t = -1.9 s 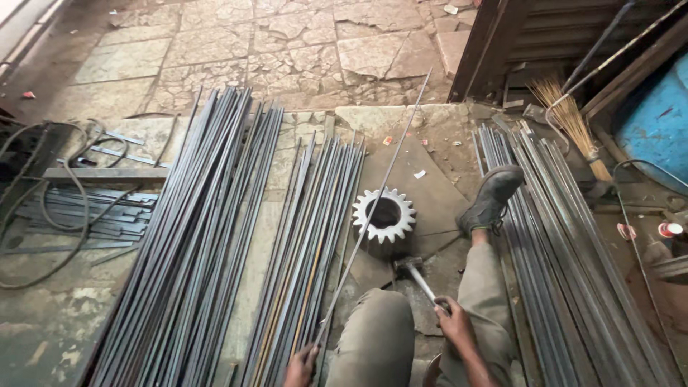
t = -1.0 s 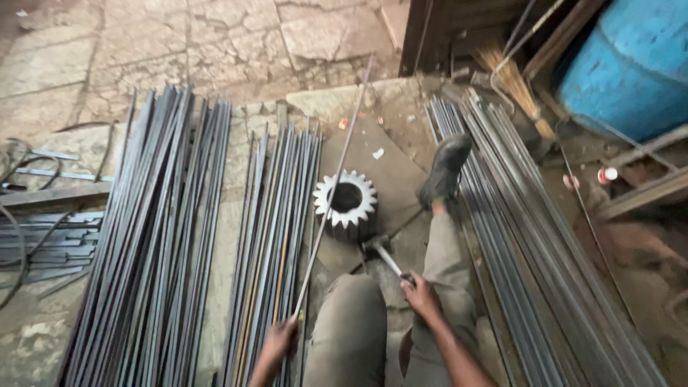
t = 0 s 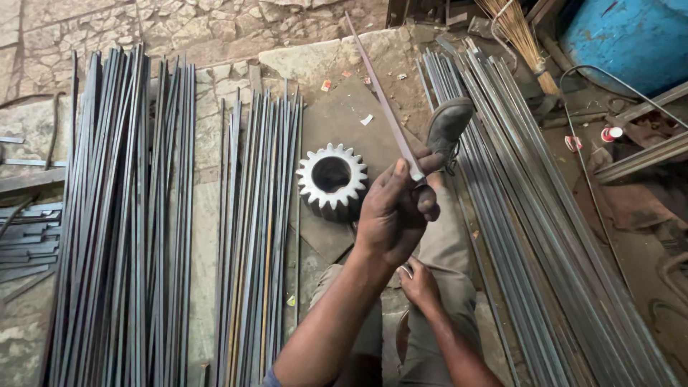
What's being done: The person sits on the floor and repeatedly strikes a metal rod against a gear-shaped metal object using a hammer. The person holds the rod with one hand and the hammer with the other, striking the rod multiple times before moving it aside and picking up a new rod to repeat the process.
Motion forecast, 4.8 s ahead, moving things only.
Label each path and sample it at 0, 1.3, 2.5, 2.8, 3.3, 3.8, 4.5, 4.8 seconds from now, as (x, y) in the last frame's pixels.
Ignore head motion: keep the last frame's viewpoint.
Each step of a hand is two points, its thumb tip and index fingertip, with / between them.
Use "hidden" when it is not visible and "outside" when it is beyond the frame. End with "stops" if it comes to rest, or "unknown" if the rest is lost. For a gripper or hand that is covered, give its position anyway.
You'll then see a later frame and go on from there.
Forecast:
long thin square metal rod: (382, 97) (355, 118) (316, 184) (315, 184) (322, 164) (354, 121) (370, 108) (353, 135)
hammer with metal handle: (405, 269) (392, 258) (375, 174) (339, 191) (372, 226) (368, 218) (361, 214) (379, 247)
left hand: (397, 162)/(425, 158) (357, 166)/(393, 183) (288, 330)/(294, 340) (288, 331)/(294, 340) (304, 288)/(308, 300) (365, 172)/(387, 189) (382, 148)/(406, 162) (348, 163)/(384, 171)
right hand: (399, 268)/(404, 259) (402, 273)/(403, 266) (383, 230)/(383, 224) (355, 221)/(366, 212) (388, 258)/(396, 259) (386, 259)/(391, 259) (385, 260)/(389, 257) (385, 263)/(390, 269)

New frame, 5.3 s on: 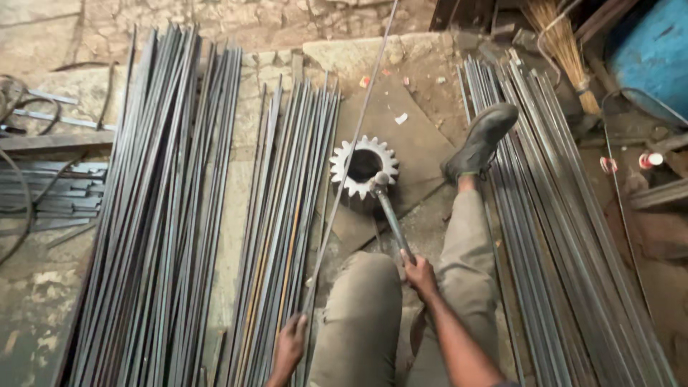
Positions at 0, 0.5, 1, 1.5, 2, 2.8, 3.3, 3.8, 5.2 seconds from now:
long thin square metal rod: (347, 161) (350, 152) (331, 191) (331, 199) (352, 135) (411, 112) (421, 105) (420, 103) (349, 142)
hammer with metal handle: (391, 217) (395, 222) (406, 152) (385, 185) (392, 214) (377, 183) (380, 198) (380, 201) (392, 218)
left hand: (305, 311)/(302, 308) (305, 275)/(308, 281) (274, 339)/(272, 340) (274, 350)/(268, 349) (318, 256)/(319, 249) (414, 175)/(432, 149) (426, 156)/(452, 153) (419, 144)/(461, 174) (312, 269)/(312, 279)
right hand: (402, 250)/(405, 266) (407, 252)/(409, 272) (410, 208)/(406, 218) (389, 226)/(402, 233) (400, 249)/(410, 254) (397, 254)/(408, 259) (391, 262)/(402, 247) (394, 263)/(393, 245) (398, 255)/(404, 268)

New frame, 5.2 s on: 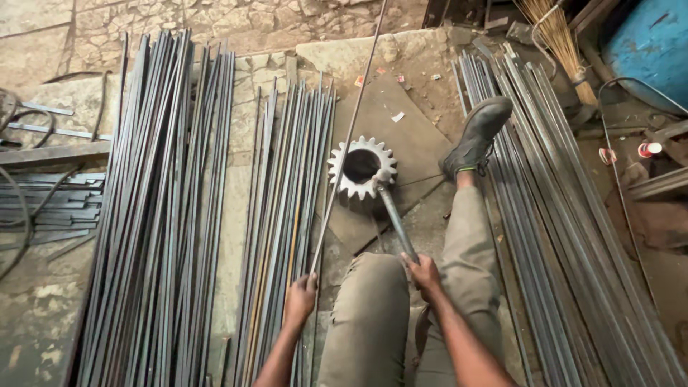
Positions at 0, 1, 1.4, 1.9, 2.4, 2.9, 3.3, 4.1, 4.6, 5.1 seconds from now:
long thin square metal rod: (348, 140) (339, 188) (356, 145) (413, 96) (415, 88) (377, 129) (347, 153) (351, 140) (332, 186) (338, 179)
hammer with metal handle: (394, 216) (387, 197) (388, 213) (400, 233) (399, 227) (395, 218) (391, 213) (395, 210) (386, 143) (387, 195)
left hand: (315, 271)/(315, 281) (296, 346)/(294, 343) (346, 222)/(353, 228) (409, 114)/(435, 125) (411, 99)/(430, 118) (376, 142)/(389, 153) (322, 293)/(324, 309) (314, 252)/(315, 254) (290, 325)/(290, 323) (300, 306)/(299, 305)
right hand: (402, 253)/(408, 266) (399, 229)/(404, 245) (403, 244)/(409, 259) (405, 243)/(409, 261) (405, 242)/(408, 260) (407, 245)/(409, 259) (405, 247)/(409, 266) (410, 244)/(412, 263) (400, 198)/(396, 209) (400, 229)/(404, 244)

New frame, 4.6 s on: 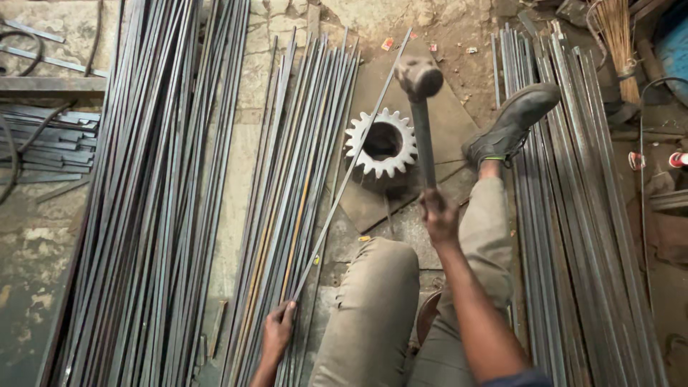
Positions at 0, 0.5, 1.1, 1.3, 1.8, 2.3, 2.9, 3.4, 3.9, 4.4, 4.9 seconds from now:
long thin square metal rod: (351, 167) (360, 161) (381, 108) (374, 123) (410, 109) (496, 61) (500, 59) (505, 54) (401, 89) (357, 173) (377, 131)
hammer with metal handle: (423, 131) (410, 186) (413, 204) (413, 202) (411, 201) (420, 235) (403, 169) (403, 179) (412, 200) stops
left hand: (292, 303)/(291, 301) (304, 287)/(303, 285) (337, 246)/(335, 238) (329, 262)/(331, 264) (397, 170)/(398, 157) (490, 144)/(518, 141) (491, 126)/(522, 143) (493, 108)/(524, 138) (369, 212)/(365, 226) (297, 346)/(287, 353) (326, 257)/(329, 259)
right hand: (429, 194)/(421, 204) (419, 223)/(419, 239) (423, 242)/(422, 258) (422, 242)/(422, 258) (420, 242)/(419, 258) (419, 241)/(418, 255) (419, 243)/(419, 256) (420, 244)/(417, 256) (420, 240)/(417, 251) (417, 241)/(415, 257) (426, 235)/(418, 258)

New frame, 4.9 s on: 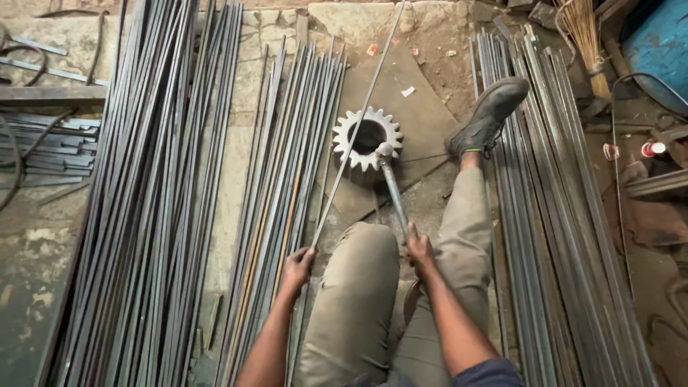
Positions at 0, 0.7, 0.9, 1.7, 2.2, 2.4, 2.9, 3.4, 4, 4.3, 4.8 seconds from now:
long thin square metal rod: (359, 125) (335, 163) (339, 161) (363, 115) (369, 129) (399, 103) (437, 80) (454, 71) (454, 53) (451, 59) (446, 54)
hammer with metal handle: (394, 192) (386, 124) (378, 147) (394, 194) (396, 194) (398, 193) (408, 213) (408, 232) (397, 173) (399, 184) (398, 185)
left hand: (315, 246)/(319, 249) (279, 319)/(279, 316) (284, 314)/(284, 310) (325, 240)/(329, 241) (356, 197)/(358, 201) (387, 165)/(395, 163) (421, 169)/(440, 137) (455, 158)/(477, 141) (457, 121)/(482, 132) (454, 109)/(489, 142) (451, 100)/(484, 122)
right hand: (411, 222)/(404, 245) (393, 175)/(392, 190) (383, 185)/(391, 198) (402, 228)/(405, 248) (405, 229)/(409, 248) (405, 228)/(408, 246) (400, 231)/(408, 245) (397, 241)/(404, 246) (401, 241)/(398, 244) stops

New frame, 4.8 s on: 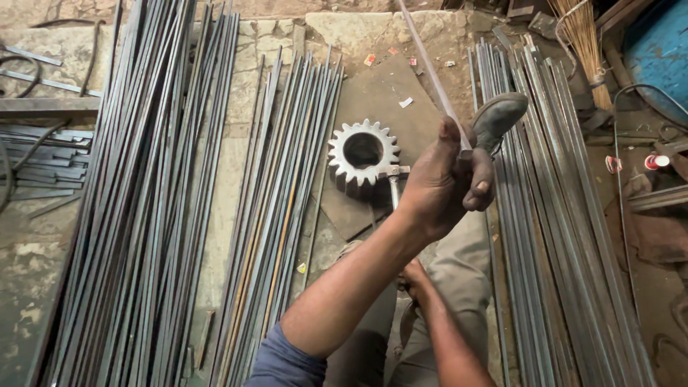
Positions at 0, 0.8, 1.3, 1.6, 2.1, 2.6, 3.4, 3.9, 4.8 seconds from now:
long thin square metal rod: (433, 75) (392, 112) (340, 150) (333, 179) (329, 194) (345, 155) (453, 69) (459, 59) (449, 59)
hammer with metal handle: (394, 197) (403, 225) (399, 212) (406, 191) (372, 161) (393, 208) (382, 175) (383, 190) (381, 178)
left hand: (440, 122)/(474, 144) (381, 154)/(405, 174) (297, 300)/(299, 305) (276, 356)/(275, 357) (263, 372)/(259, 381) (292, 311)/(290, 319) (459, 158)/(481, 125) (458, 131)/(492, 143) (450, 128)/(479, 154)
right hand: (394, 254)/(394, 258) (397, 256)/(395, 263) (399, 258)/(399, 264) (397, 243)/(407, 255) (382, 202)/(400, 194) (401, 255)/(410, 252) stops

